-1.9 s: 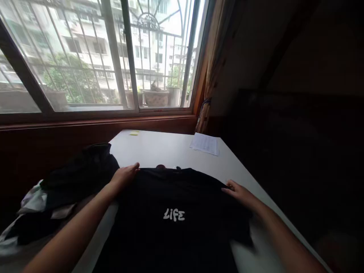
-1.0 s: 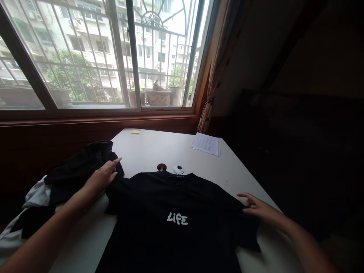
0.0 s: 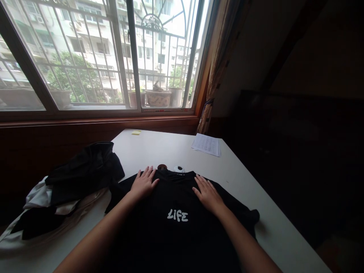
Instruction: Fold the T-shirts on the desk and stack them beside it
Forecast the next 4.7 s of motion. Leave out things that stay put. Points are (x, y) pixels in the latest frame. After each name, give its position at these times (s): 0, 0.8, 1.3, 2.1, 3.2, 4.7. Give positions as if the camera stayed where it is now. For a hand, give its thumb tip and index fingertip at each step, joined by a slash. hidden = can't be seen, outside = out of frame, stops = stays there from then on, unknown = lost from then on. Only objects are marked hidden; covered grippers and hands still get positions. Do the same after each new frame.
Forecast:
left hand: (159, 180)/(157, 170) (164, 175)/(165, 171) (159, 169)/(162, 168) (157, 169)/(163, 167) (170, 177)/(173, 172) (169, 176)/(175, 176)
right hand: (194, 188)/(194, 178) (189, 174)/(189, 173) (189, 173)/(189, 174) (181, 182)/(176, 176) (182, 181)/(177, 173) (183, 181)/(177, 173)

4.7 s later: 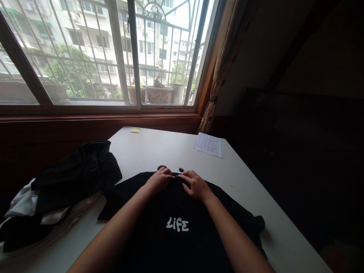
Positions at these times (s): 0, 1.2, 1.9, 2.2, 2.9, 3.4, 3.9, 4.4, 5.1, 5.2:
black T-shirt with white Life print: (176, 232) (175, 232) (179, 223) (181, 224) (180, 224) (178, 227) stops
left hand: (169, 179)/(176, 179) (149, 195)/(149, 181) (156, 183)/(155, 172) (122, 196)/(125, 186) (105, 213)/(114, 210) (117, 206)/(121, 204) (144, 187)/(142, 179) (144, 180)/(141, 170) (148, 175)/(155, 165) (160, 176)/(167, 168)
right hand: (184, 185)/(178, 176) (224, 210)/(221, 196) (227, 194)/(222, 185) (232, 197)/(227, 187) (154, 243)/(149, 217) (164, 254)/(154, 233) (218, 194)/(217, 187) (240, 193)/(238, 188) (252, 220)/(256, 219) (252, 222)/(255, 225)

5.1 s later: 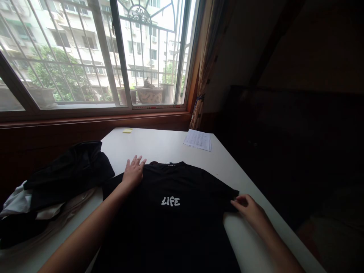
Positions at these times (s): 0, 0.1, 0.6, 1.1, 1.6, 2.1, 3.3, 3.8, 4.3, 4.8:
left hand: (140, 171)/(146, 161) (151, 170)/(157, 163) (190, 176)/(189, 168) (186, 173)/(186, 165) unknown
right hand: (232, 201)/(237, 200) (232, 202)/(236, 205) (231, 207)/(234, 210) (229, 201)/(233, 207) (229, 205)/(233, 205) (229, 211)/(231, 211) (219, 195)/(216, 187) (223, 193)/(219, 183) (187, 171)/(185, 168) (181, 169)/(180, 165)

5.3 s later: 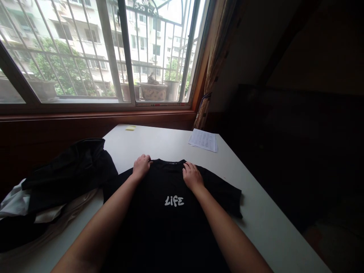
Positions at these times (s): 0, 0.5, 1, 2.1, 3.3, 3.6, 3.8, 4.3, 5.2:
black T-shirt with white Life print: (171, 214) (171, 209) (171, 209) (173, 210) (178, 207) stops
left hand: (151, 162)/(151, 161) (153, 157)/(153, 158) (164, 165)/(166, 159) (165, 178)/(166, 169) (131, 166)/(129, 164) (130, 163)/(134, 161) (149, 169)/(151, 163) (148, 170)/(146, 161) (144, 169)/(143, 161)
right hand: (184, 169)/(184, 164) (184, 167)/(185, 161) (183, 169)/(183, 162) (187, 174)/(189, 164) (192, 171)/(194, 162) stops

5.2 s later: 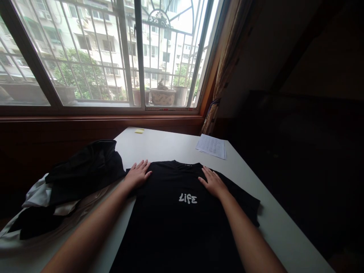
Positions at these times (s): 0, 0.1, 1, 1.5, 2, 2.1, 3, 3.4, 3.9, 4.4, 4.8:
right hand: (199, 178)/(202, 169) (199, 178)/(202, 169) (199, 178)/(202, 169) (200, 177)/(202, 169) (186, 187)/(189, 175) (181, 194)/(183, 180) (168, 216)/(173, 196) (180, 207)/(182, 191) (219, 189)/(222, 182) (216, 184)/(220, 177) (216, 184)/(220, 176)

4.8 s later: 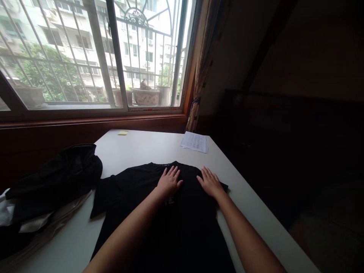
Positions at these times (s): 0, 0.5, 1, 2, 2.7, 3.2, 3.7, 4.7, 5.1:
right hand: (198, 176)/(201, 169) (202, 174)/(203, 168) (216, 183)/(220, 183) (214, 173)/(215, 174) (199, 177)/(199, 177) (205, 173)/(206, 172) (215, 184)/(220, 184) (189, 179)/(192, 171) (182, 171)/(182, 166)

